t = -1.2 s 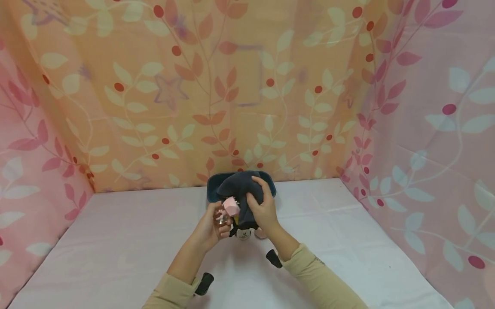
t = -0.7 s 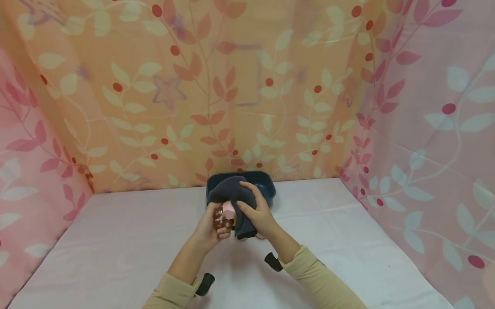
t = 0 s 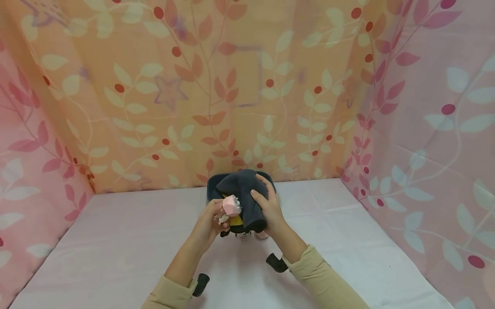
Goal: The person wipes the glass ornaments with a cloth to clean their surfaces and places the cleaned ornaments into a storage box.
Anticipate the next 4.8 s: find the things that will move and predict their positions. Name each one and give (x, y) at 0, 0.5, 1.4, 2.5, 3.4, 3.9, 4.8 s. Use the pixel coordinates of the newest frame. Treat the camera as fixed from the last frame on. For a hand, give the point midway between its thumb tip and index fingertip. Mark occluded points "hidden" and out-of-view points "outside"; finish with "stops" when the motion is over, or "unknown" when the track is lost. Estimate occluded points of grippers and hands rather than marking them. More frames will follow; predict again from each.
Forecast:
dark gray and yellow cloth: (247, 197) (243, 197) (246, 195) (270, 187) (285, 196) (288, 198) (290, 199)
snow globe with pink base: (228, 209) (231, 212) (233, 205) (217, 200) (223, 190) (229, 193) (225, 196)
left hand: (225, 205) (230, 206) (231, 202) (215, 197) (223, 187) (225, 190) (214, 187)
right hand: (251, 184) (246, 190) (250, 187) (274, 175) (292, 180) (295, 182) (297, 183)

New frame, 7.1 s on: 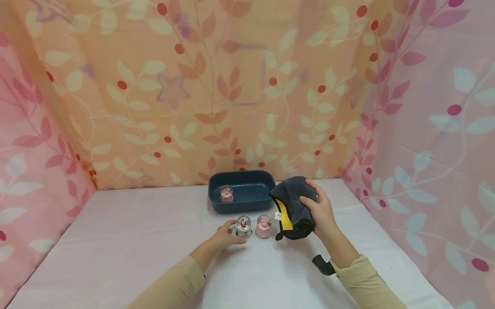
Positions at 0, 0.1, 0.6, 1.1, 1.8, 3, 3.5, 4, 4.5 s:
dark gray and yellow cloth: (294, 206) (295, 207) (294, 208) (292, 210) (288, 205) (247, 201) (246, 201) (250, 205) (251, 195)
Santa snow globe with white base: (244, 227) (244, 227) (244, 227) (239, 226) (231, 209) (233, 209) stops
left hand: (239, 232) (241, 232) (244, 232) (240, 231) (234, 217) (240, 212) (239, 214) (236, 210) (233, 203)
right hand: (303, 188) (304, 189) (303, 192) (301, 192) (297, 188) (248, 193) (247, 189) (254, 187) (256, 186)

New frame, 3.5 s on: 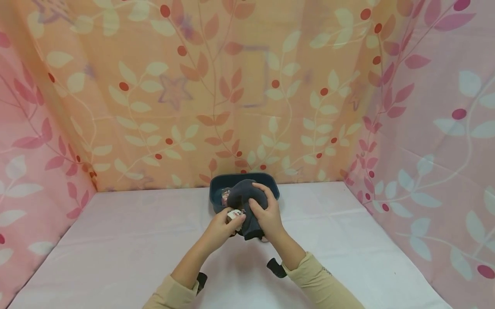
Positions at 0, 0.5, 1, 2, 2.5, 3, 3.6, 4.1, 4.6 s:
left hand: (241, 217) (238, 214) (235, 207) (236, 217) (238, 216) (234, 211) (235, 213) stops
right hand: (249, 192) (256, 190) (258, 189) (247, 198) (252, 195) (251, 198) (257, 193) (242, 204) (250, 194)

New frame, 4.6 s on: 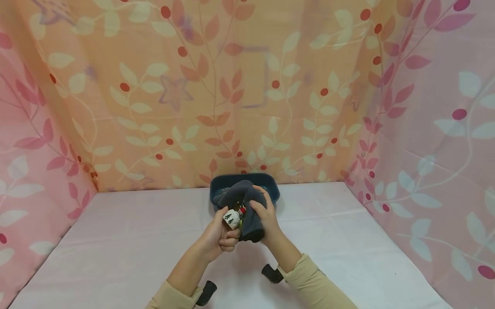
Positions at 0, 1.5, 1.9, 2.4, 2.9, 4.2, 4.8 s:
right hand: (250, 194) (245, 208) (249, 202) (253, 196) (259, 198) (250, 199) (260, 194)

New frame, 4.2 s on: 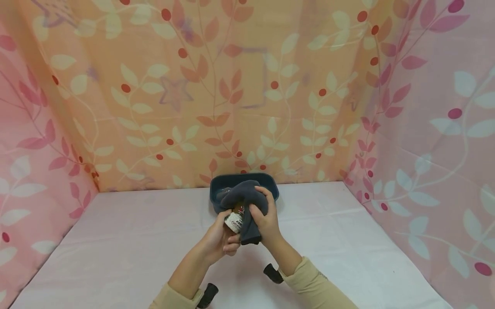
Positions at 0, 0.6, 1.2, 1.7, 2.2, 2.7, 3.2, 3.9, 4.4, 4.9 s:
dark gray and yellow cloth: (247, 205) (251, 204) (248, 207) (252, 203) (245, 208) (251, 206) (251, 208) (252, 209) (261, 201) (241, 215)
Santa snow globe with white base: (236, 218) (235, 216) (233, 219) (236, 211) (233, 218) (236, 218) (237, 221) (229, 215) (225, 217) (232, 227)
left hand: (236, 221) (235, 218) (238, 221) (228, 205) (230, 214) (234, 218) (237, 218) (227, 210) (225, 212) (237, 223)
right hand: (250, 198) (259, 193) (251, 199) (256, 198) (244, 207) (256, 197) (258, 198) (260, 199) (265, 191) (237, 206)

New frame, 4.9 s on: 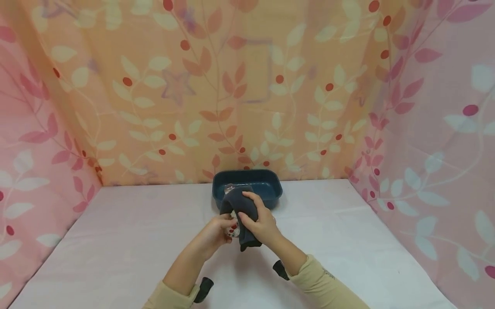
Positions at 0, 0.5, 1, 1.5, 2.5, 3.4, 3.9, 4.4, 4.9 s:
dark gray and yellow cloth: (244, 213) (248, 214) (259, 203) (245, 208) (253, 211) (242, 208) (248, 207) (253, 209) (262, 203)
Santa snow globe with white base: (234, 225) (235, 222) (230, 213) (230, 219) (240, 218) (230, 219) (234, 219) (239, 218) (232, 216)
left hand: (239, 221) (236, 222) (229, 209) (232, 212) (237, 216) (228, 212) (232, 216) (235, 215) (228, 212)
right hand: (240, 204) (249, 198) (262, 192) (242, 201) (260, 194) (241, 203) (250, 198) (258, 194) (271, 191)

